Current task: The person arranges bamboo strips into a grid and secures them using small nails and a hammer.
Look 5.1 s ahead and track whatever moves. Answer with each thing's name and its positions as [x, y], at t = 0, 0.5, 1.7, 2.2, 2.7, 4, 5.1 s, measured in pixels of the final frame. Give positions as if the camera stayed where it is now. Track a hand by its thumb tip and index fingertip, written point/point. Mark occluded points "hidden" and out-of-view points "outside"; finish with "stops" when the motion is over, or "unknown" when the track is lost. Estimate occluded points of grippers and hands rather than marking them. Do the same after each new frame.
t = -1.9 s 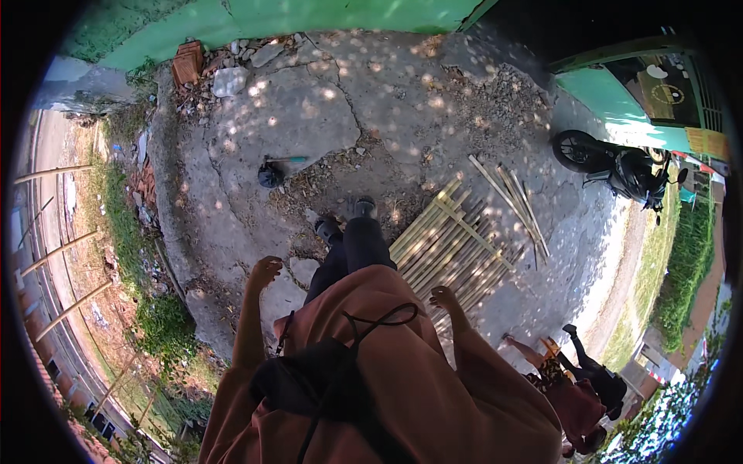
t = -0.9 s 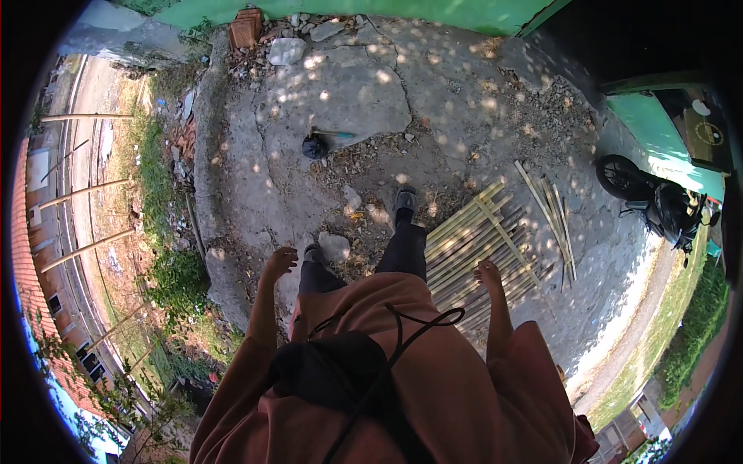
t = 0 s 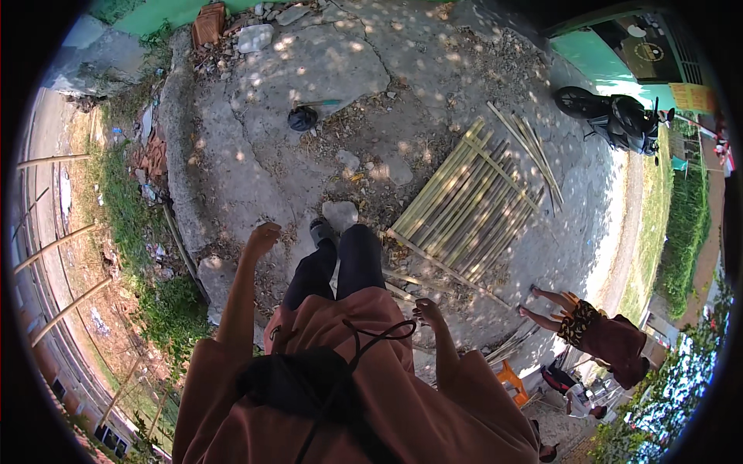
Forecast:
bamboo slat panel: [467, 209] [467, 209] [467, 209] [467, 209] [467, 209] [442, 222] [397, 225]
left hand: [279, 233]/[280, 229] [292, 255]/[293, 251] [330, 246]/[330, 244] [354, 225]/[354, 222] [372, 230]/[369, 226] [394, 224]/[389, 221] [351, 221]/[345, 222]
right hand: [416, 302]/[413, 301] [420, 301]/[418, 298] [415, 263]/[414, 266] [410, 248]/[414, 248] [409, 246]/[412, 247] [398, 271]/[401, 275] [374, 259]/[379, 250]

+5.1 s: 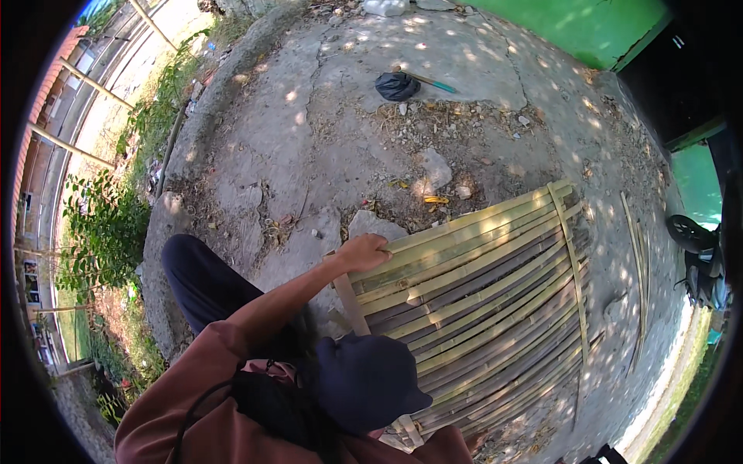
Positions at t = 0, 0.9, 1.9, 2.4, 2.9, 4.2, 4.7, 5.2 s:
bamboo slat panel: [482, 304] [482, 293] [432, 195] [396, 156] [408, 179] [417, 172] [413, 165] [413, 165]
left hand: [391, 256]/[379, 254] [401, 226]/[380, 222] [276, 118]/[258, 133] [229, 155]/[219, 165] [257, 176]/[242, 185] [273, 182]/[255, 177] [265, 191]/[264, 183] [152, 334]/[161, 325]
right hand: [399, 354]/[419, 340] [322, 354]/[340, 351] [290, 353]/[316, 359] [516, 267]/[516, 280] [549, 274]/[546, 294] [499, 271]/[503, 278] [498, 303]/[506, 297] outside

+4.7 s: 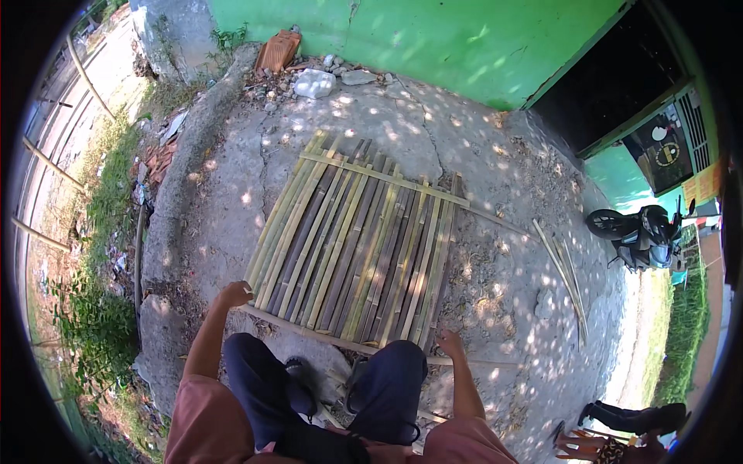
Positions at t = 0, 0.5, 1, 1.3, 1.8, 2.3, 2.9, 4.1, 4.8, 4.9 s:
left hand: [253, 298]/[248, 290] [231, 423]/[229, 416] [159, 406]/[162, 401] [172, 423]/[178, 421] [180, 424]/[187, 419] [201, 445]/[206, 445] [319, 354]/[314, 348] [549, 434]/[545, 435] [560, 410]/[553, 409] [561, 407]/[554, 407]
right hand: [434, 337]/[440, 330] [453, 458]/[455, 450] outside/[410, 463] outside/[443, 458] outside [490, 451]/[482, 435] [559, 282]/[553, 277] [625, 334]/[620, 334] [629, 328]/[624, 325] [628, 330]/[623, 328]

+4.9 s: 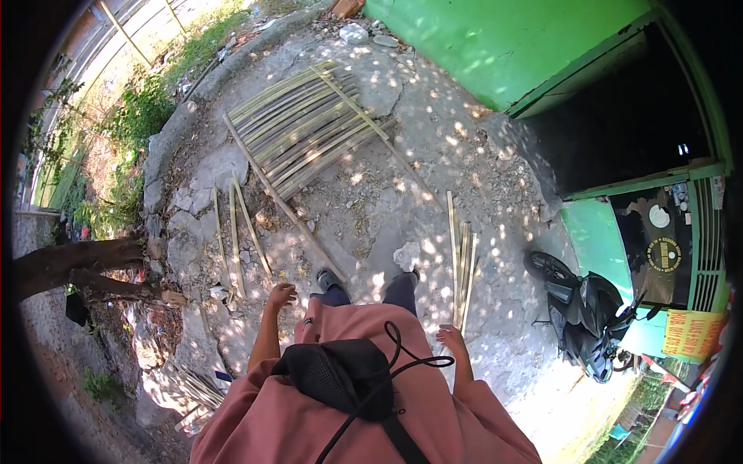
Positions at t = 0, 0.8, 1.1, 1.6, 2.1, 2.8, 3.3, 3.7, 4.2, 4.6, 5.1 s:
bundle of loose bamboo strips: [462, 264] [462, 264] [462, 264] [462, 264] [462, 264] [469, 251] [465, 251] [465, 247] [472, 258] [473, 243] [463, 206]
left hand: [301, 288]/[303, 289] [371, 248]/[368, 250] [466, 209]/[470, 213] [533, 366]/[539, 371] [488, 347]/[495, 358] [440, 299]/[446, 306] [443, 299]/[448, 310] [441, 297]/[446, 308] [438, 295]/[443, 307] [434, 296]/[439, 307] [420, 285]/[429, 294]
right hand: [445, 332]/[444, 327] [498, 281]/[494, 279] [483, 317]/[479, 317] [481, 355]/[479, 355] [479, 329]/[489, 323] [459, 299]/[479, 291] [462, 298]/[473, 292] [463, 301]/[474, 295] [467, 307]/[479, 302] [472, 285]/[482, 278] [470, 227]/[478, 217]

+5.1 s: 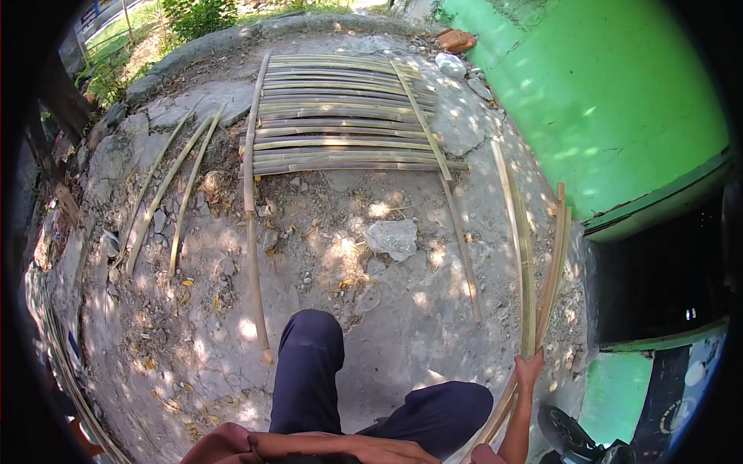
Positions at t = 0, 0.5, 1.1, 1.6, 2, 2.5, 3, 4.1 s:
bundle of loose bamboo strips: [532, 319] [532, 239] [509, 179] [476, 184] stops
grey concrete chunk: [392, 238] [392, 238] [392, 238] [392, 238] [396, 241] [372, 245] [436, 254] hidden
left hand: outside [447, 400]/[457, 416] [470, 270]/[483, 274] [487, 268]/[495, 268] [402, 228]/[391, 230] [359, 230]/[334, 238] [406, 195]/[395, 207] [383, 142]/[392, 149]
right hand: [519, 356]/[535, 344] [527, 256]/[539, 249] [504, 183]/[514, 177] [463, 182]/[472, 170] [396, 245]/[406, 241] [390, 238]/[402, 235] [452, 264]/[454, 264] [493, 288]/[485, 289]

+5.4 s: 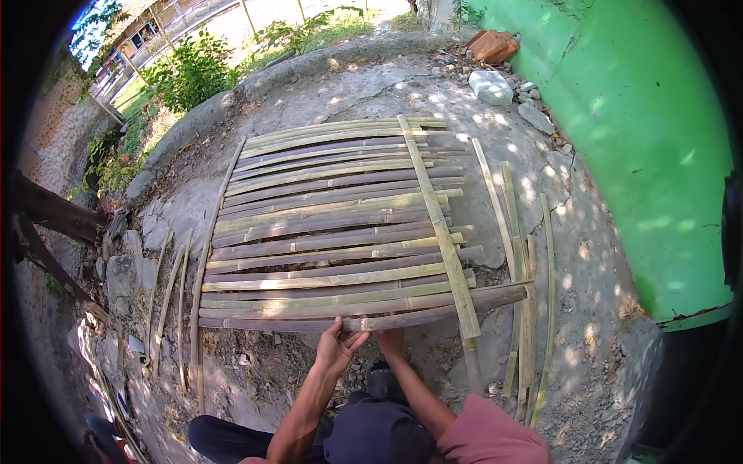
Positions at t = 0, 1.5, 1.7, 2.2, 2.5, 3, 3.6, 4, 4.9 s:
bamboo slat panel: [331, 226] [334, 227] [335, 231] [335, 231] [335, 231] [335, 231] [332, 232] [343, 218] [333, 209]
left hand: [339, 316]/[352, 317] [397, 315]/[388, 308] [401, 321]/[398, 304] [415, 322]/[411, 308] [410, 306]/[404, 292] [444, 270]/[446, 257] [448, 244]/[440, 243] [452, 236]/[444, 233] [453, 224]/[446, 222]
right hand: [377, 322]/[386, 312] [444, 298]/[460, 287] [446, 299]/[462, 288] [461, 278]/[476, 285] [484, 261]/[498, 269] [474, 235]/[474, 235] [470, 200]/[471, 185] [458, 194]/[457, 178] [444, 197]/[443, 184]

